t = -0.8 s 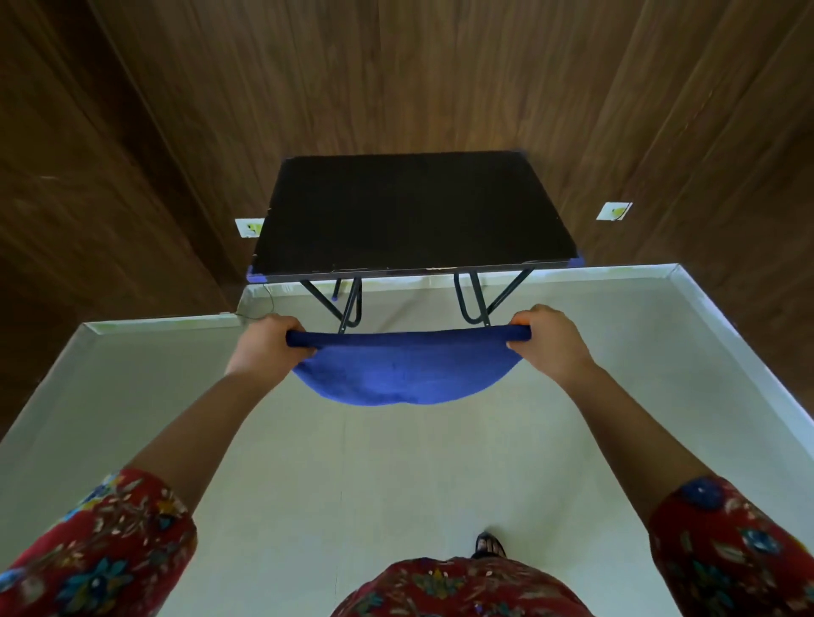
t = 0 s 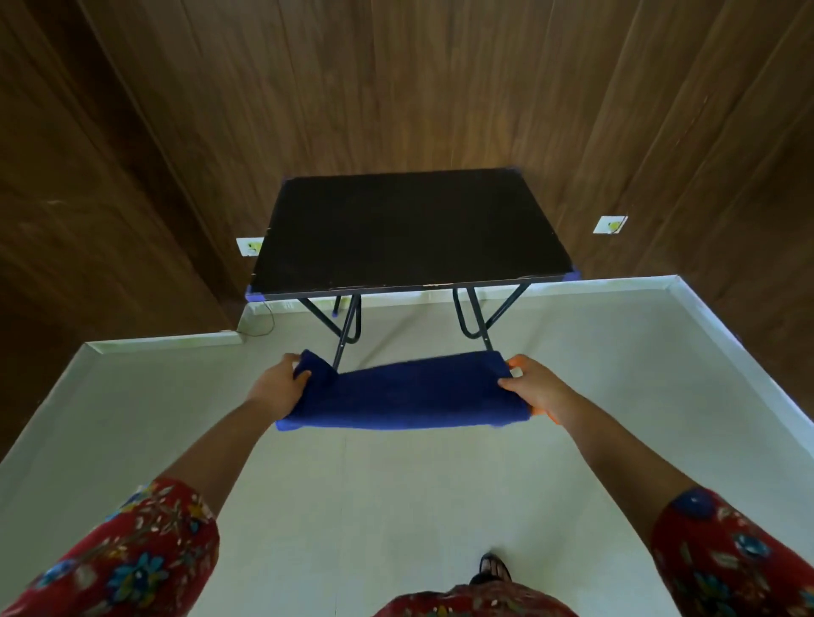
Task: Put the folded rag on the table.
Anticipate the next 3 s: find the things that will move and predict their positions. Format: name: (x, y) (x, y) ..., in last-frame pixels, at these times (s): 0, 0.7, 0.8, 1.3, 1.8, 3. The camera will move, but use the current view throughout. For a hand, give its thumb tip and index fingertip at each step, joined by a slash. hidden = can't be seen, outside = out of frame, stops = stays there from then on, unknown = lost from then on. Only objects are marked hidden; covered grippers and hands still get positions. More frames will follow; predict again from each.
blue rag: (404, 393) (424, 395) (425, 394) (410, 411) (426, 361) (411, 243)
left hand: (304, 370)/(292, 362) (335, 368)/(340, 364) (336, 352)/(341, 351) (383, 344)/(423, 364) (395, 324)/(408, 331) (384, 243)/(392, 237)
right hand: (500, 380)/(499, 370) (528, 362)/(522, 356) (528, 359)/(521, 352) (413, 367)/(402, 364) (478, 341)/(443, 364) (435, 239)/(427, 234)

